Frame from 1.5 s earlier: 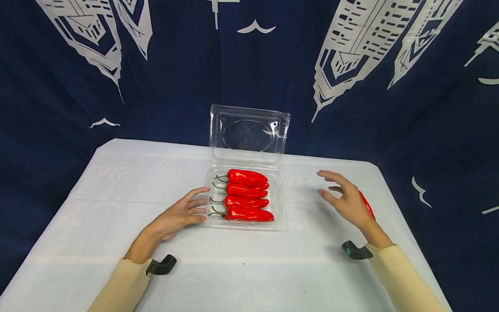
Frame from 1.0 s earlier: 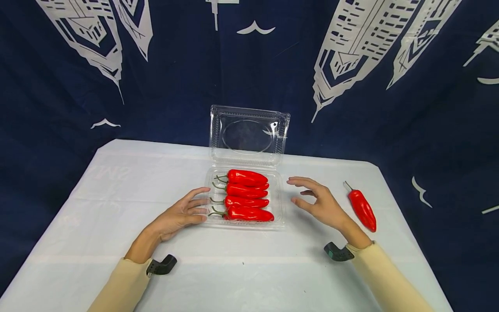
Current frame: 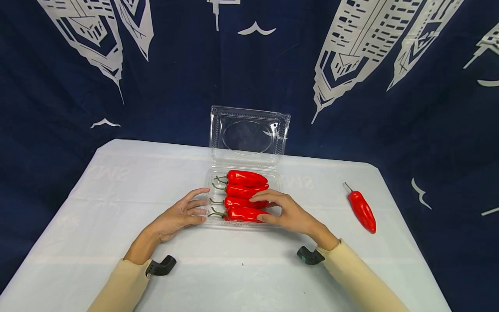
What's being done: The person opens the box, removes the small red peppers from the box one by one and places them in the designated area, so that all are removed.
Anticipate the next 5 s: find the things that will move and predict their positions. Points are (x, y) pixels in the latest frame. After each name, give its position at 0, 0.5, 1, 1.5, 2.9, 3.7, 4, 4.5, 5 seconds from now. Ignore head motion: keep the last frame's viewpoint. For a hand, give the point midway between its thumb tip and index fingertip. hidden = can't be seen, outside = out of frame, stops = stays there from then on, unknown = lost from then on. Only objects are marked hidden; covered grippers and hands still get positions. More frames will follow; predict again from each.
small red pepper: (249, 214) (248, 214) (249, 213) (248, 214) (259, 203) (297, 184) (311, 184) (332, 191) (350, 199)
right hand: (260, 211) (252, 215) (250, 216) (250, 218) (261, 206) (299, 185) (314, 185) (334, 189) (353, 198)

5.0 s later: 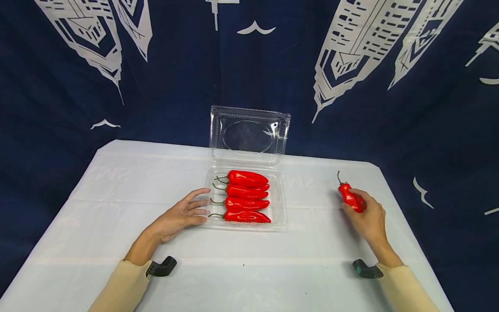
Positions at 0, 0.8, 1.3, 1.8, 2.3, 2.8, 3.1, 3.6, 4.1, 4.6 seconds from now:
small red pepper: (351, 198) (353, 205) (352, 207) stops
right hand: (354, 197) (355, 203) (353, 204) (354, 204) (353, 204) (350, 200) (338, 194) (320, 190) (300, 189) (275, 187)

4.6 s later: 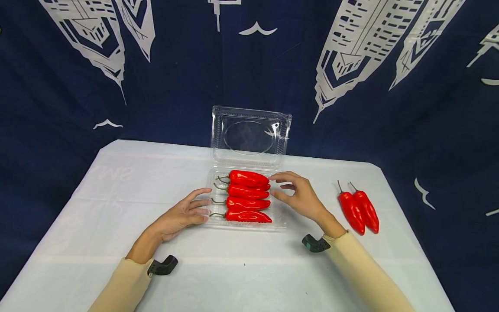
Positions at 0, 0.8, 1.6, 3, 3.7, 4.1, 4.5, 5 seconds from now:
small red pepper: (247, 192) (247, 192) (247, 193) (247, 193) (254, 184) (268, 179) (281, 177) (303, 179)
right hand: (276, 187) (255, 194) (252, 195) (249, 195) (259, 186) (271, 181) (285, 175) (307, 176)

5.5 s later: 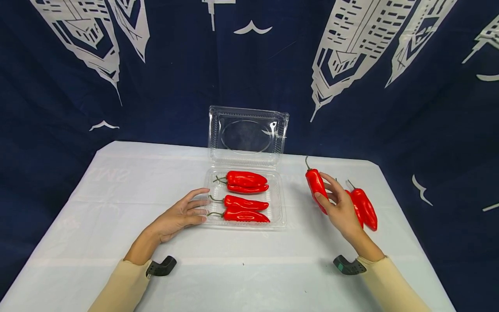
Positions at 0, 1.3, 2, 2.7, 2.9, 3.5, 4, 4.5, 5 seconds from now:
small red pepper: (317, 189) (331, 210) (334, 211) stops
right hand: (323, 183) (331, 208) (333, 208) (340, 207) stops

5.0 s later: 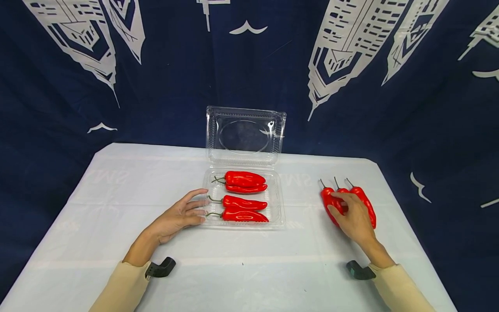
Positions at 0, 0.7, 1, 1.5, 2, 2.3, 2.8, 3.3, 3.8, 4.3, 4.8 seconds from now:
right hand: (337, 202) (323, 193) (312, 187) (294, 180) (273, 176) (261, 177) (250, 175) (246, 180) (244, 185) stops

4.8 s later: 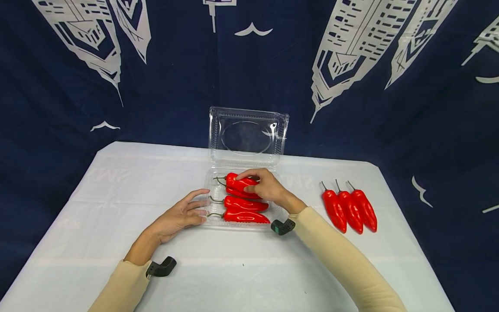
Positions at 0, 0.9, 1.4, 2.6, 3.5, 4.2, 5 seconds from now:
small red pepper: (246, 184) (252, 177) (261, 174) (291, 180) (330, 201) (359, 211) (385, 230)
right hand: (247, 185) (255, 177) (263, 175) (293, 177) (329, 192) (360, 203) (382, 219)

